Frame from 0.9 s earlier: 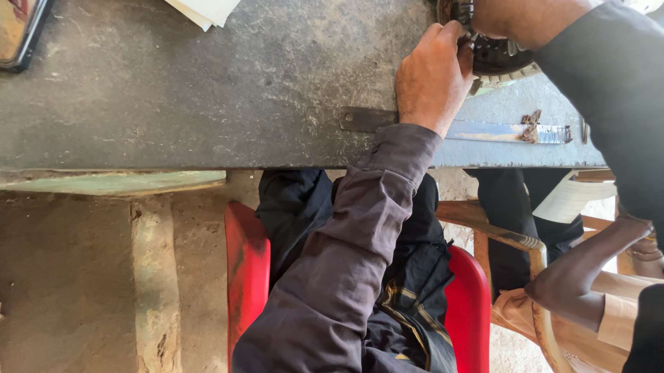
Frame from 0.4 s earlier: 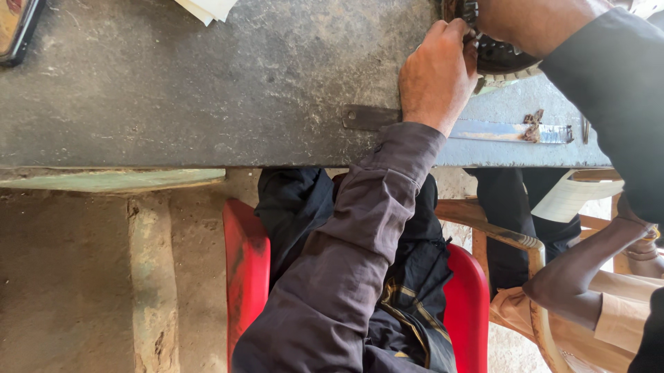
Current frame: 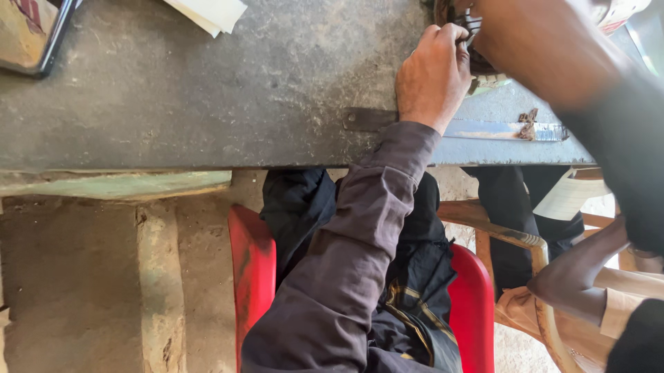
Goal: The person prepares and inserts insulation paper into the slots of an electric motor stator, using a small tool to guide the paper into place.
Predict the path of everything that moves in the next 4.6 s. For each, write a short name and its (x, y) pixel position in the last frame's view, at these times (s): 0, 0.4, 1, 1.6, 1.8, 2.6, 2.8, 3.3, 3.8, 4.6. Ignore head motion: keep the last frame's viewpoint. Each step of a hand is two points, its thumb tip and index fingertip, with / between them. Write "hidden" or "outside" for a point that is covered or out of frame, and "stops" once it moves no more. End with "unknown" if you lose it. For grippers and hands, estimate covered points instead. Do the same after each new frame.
ribbed motor stator with red label: (508, 26) (508, 26) (508, 26) (508, 26) (508, 26) (508, 26) (508, 26) (516, 11) outside outside
left hand: (466, 46)/(461, 33) (464, 52)/(459, 33) (460, 59)/(460, 43) (460, 58)/(459, 48) (458, 72)/(467, 46) (432, 54)/(444, 20) (439, 44)/(446, 4) (547, 51)/(461, 8) outside (400, 39)/(385, 23)
right hand: (504, 42)/(505, 35) (658, 28)/(628, 7) (580, 39)/(558, 14) (548, 60)/(539, 41) (544, 62)/(535, 43) (563, 52)/(550, 36) (607, 75)/(579, 54) (545, 107)/(565, 63) (441, 166)/(475, 115) (440, 39)/(446, 31)

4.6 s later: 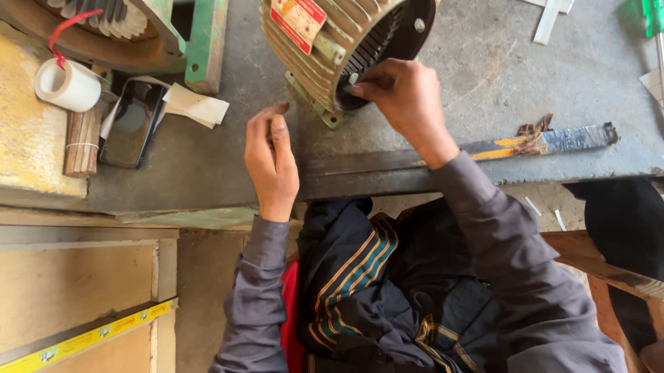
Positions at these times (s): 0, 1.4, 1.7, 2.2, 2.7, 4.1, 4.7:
white insulation paper strip: (195, 105) (195, 105) (195, 105) (177, 83) (388, 146) (427, 129) (423, 137)
left hand: (277, 118)/(281, 107) (270, 121)/(261, 107) (230, 120)/(203, 94) (179, 89)/(174, 88) (382, 112)/(382, 104) (429, 95)/(428, 84) (426, 99)/(427, 88)
right hand: (359, 87)/(368, 77) (381, 156)/(377, 141) (376, 151)/(375, 142) (373, 152)/(372, 146) (390, 118)/(389, 98) (437, 101)/(440, 88) (441, 100)/(447, 87)

